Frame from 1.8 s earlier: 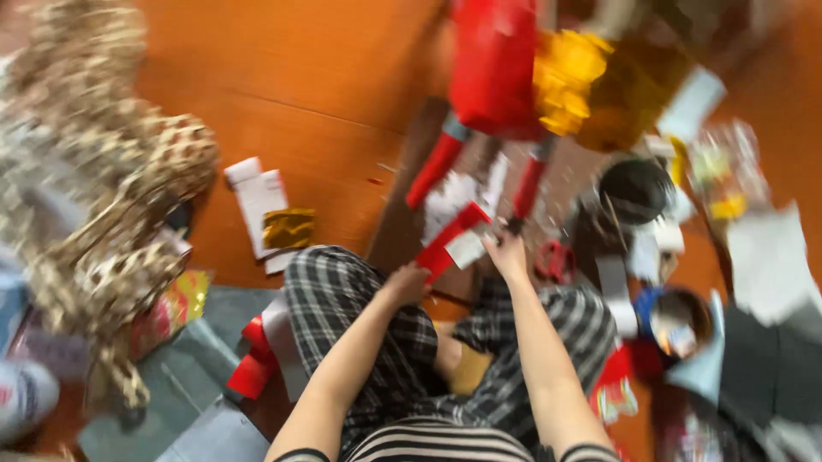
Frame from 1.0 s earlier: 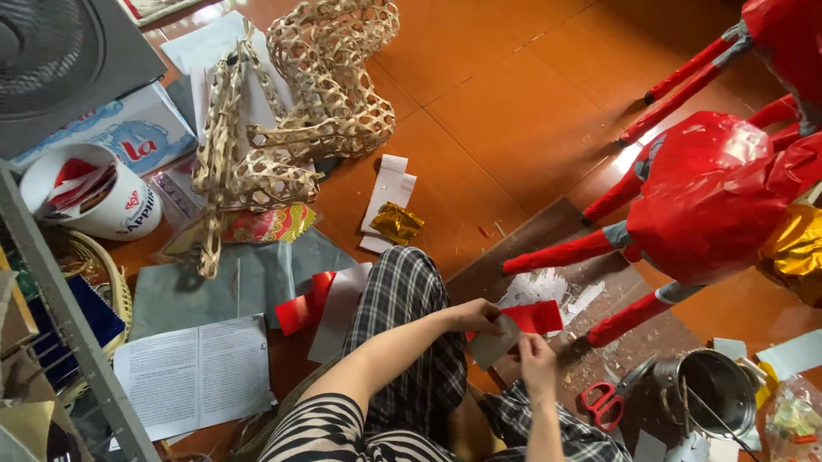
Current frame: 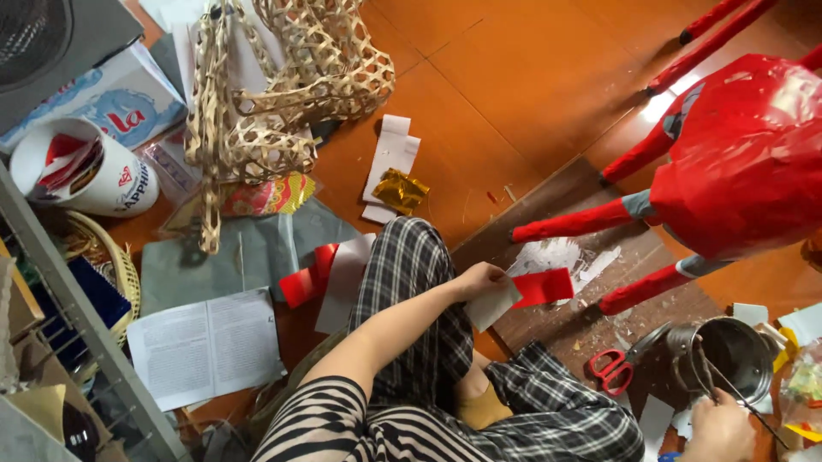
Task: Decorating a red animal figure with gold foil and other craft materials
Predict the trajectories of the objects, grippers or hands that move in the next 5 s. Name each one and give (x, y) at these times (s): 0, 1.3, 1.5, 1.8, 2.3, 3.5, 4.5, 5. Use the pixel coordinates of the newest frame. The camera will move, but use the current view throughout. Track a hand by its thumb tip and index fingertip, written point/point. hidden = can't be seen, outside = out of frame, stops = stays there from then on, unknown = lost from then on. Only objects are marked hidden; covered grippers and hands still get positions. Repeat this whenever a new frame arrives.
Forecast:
thin wooden glue stick: (705, 370) (684, 364) (685, 364) (694, 363) (697, 365) (707, 373) stops
right hand: (708, 402)/(714, 391) (676, 375)/(670, 366) (670, 370)/(675, 372) (672, 374)/(673, 368) (677, 380)/(676, 370) (690, 391)/(695, 383) stops

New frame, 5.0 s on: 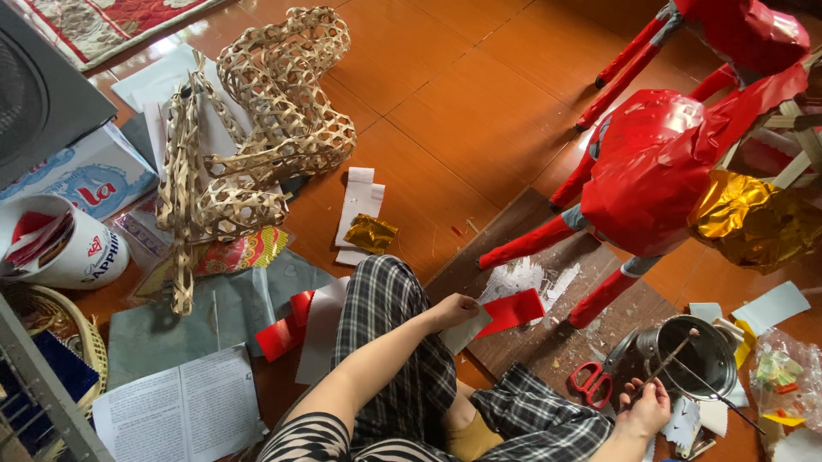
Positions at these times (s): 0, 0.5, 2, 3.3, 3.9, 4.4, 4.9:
small foil piece with gray backing: (466, 330) (468, 330) (465, 329) (469, 320) (480, 270) (484, 276) (483, 264)
thin wooden glue stick: (667, 362) (668, 363) (664, 359) (679, 360) (495, 302) (497, 294) (494, 289)
left hand: (478, 313)/(478, 316) (478, 314)/(477, 317) (475, 311)/(471, 318) (474, 308)/(482, 298) (472, 256)/(483, 233) (474, 272)/(486, 240) (468, 244)/(479, 231)
right hand: (656, 382)/(659, 376) (656, 384)/(660, 376) (650, 374)/(656, 372) (658, 379)/(664, 369) (511, 351)/(513, 332) (511, 337)/(510, 318) (511, 325)/(510, 313)

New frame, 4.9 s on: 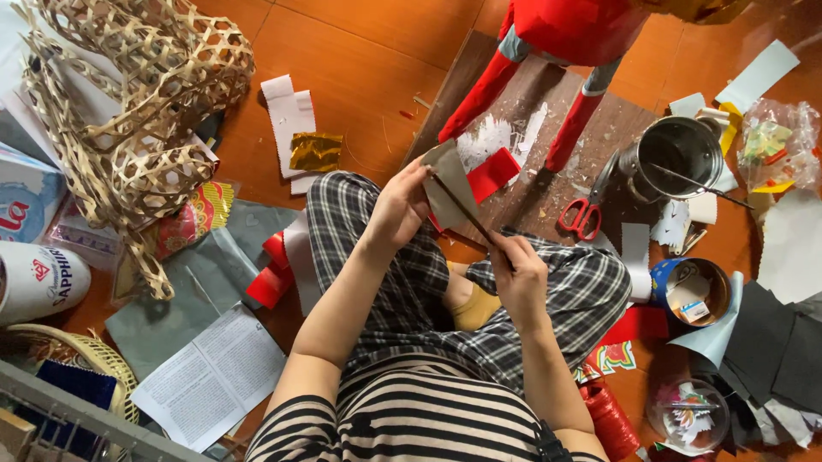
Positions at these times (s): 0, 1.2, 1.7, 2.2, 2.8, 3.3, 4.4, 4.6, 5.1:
small foil piece with gray backing: (447, 186) hidden hidden (540, 121) (581, 161) (581, 168) (600, 204) (614, 205) (629, 182)
thin wooden glue stick: (464, 212) (586, 231) (702, 180) (701, 234) (699, 427) stops
left hand: (423, 170)/(433, 150) outside outside (537, 83)/(558, 72) (581, 86)/(613, 89) (559, 26)/(657, 39) (651, 55)/(727, 57) (656, 60)/(737, 60) (643, 48)/(717, 44)
right hand: (491, 246)/(487, 234) (584, 267)/(582, 256) (680, 217)/(687, 200) (645, 179)/(616, 149) (591, 178)/(583, 172) (597, 187)/(594, 162) (581, 195)/(621, 191) (605, 190)/(625, 198) (612, 183)/(672, 200)

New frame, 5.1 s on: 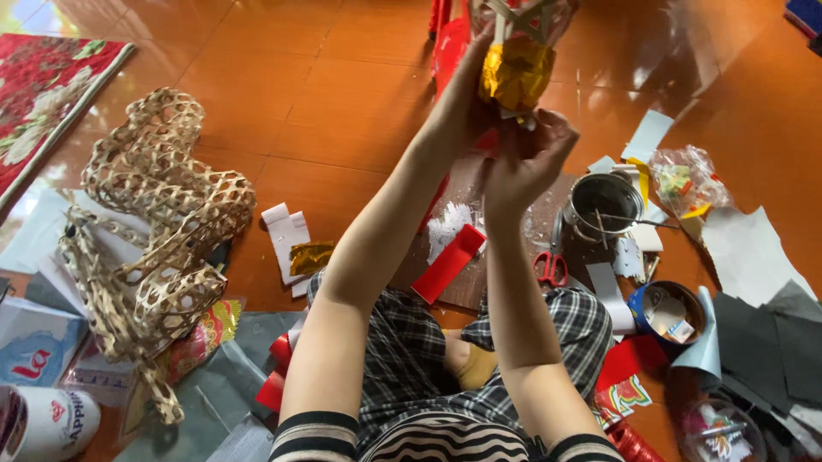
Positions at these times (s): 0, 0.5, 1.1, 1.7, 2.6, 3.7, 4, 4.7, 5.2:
left hand: (490, 35)/(536, 35) (512, 43)/(553, 51) (519, 44)/(556, 49) (517, 45)/(555, 48) (519, 47)/(556, 57) (480, 74)/(514, 79) (494, 132)/(502, 126) (500, 154)/(503, 146) (494, 144)/(499, 141)
right hand: (505, 120)/(538, 113) (529, 105)/(591, 76) (555, 79)/(567, 59) (556, 78)/(567, 57) (557, 95)/(578, 67) (548, 236)/(546, 226) (565, 281)/(569, 274) (561, 278)/(558, 274) (557, 284)/(554, 280)

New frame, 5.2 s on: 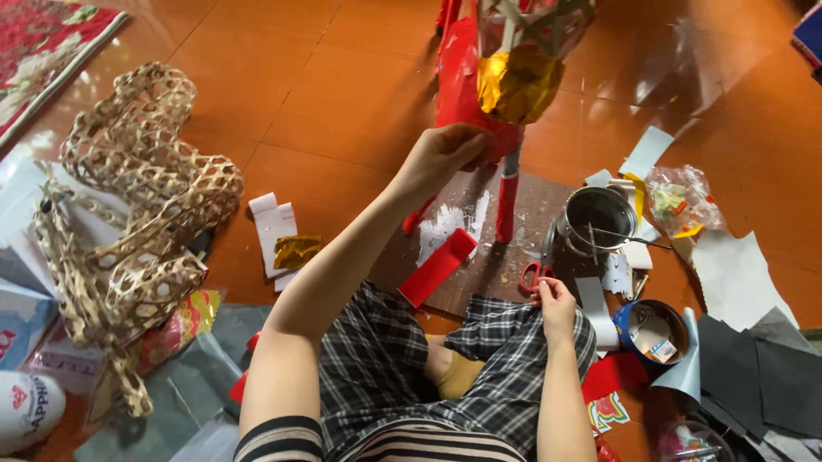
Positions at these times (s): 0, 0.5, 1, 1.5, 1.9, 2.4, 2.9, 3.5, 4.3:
left hand: (484, 138)/(489, 135) (497, 111)/(497, 89) (501, 102)/(504, 79) (510, 92)/(517, 83) (506, 98)/(511, 83) (513, 106)/(521, 83) (511, 104)/(516, 88) (513, 100)/(523, 87) (518, 99)/(529, 83)

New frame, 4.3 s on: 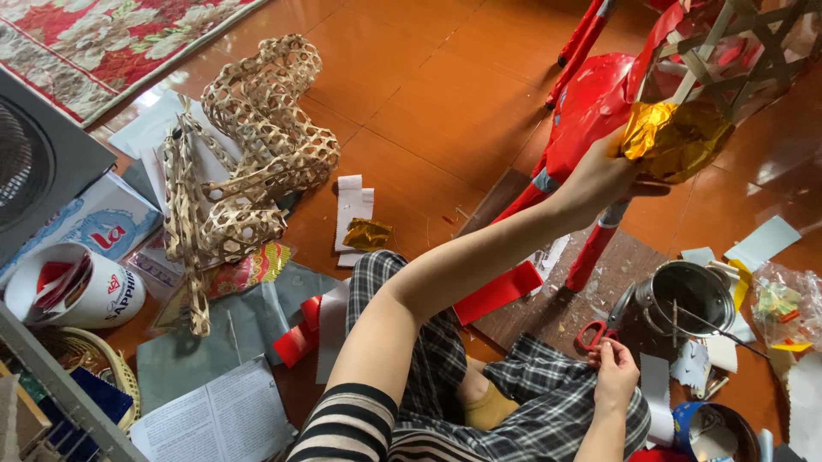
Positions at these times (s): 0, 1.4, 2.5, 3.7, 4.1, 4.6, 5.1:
left hand: (654, 152)/(671, 139) (647, 157)/(667, 144) (639, 179)/(661, 187) (502, 336)/(530, 322) outside outside (483, 377)/(508, 374)
right hand: (608, 341)/(604, 338) (609, 345)/(603, 342) (610, 345)/(605, 342) (605, 351)/(599, 348) (603, 350)/(598, 348) (599, 343)/(598, 338) (602, 326)/(602, 320)

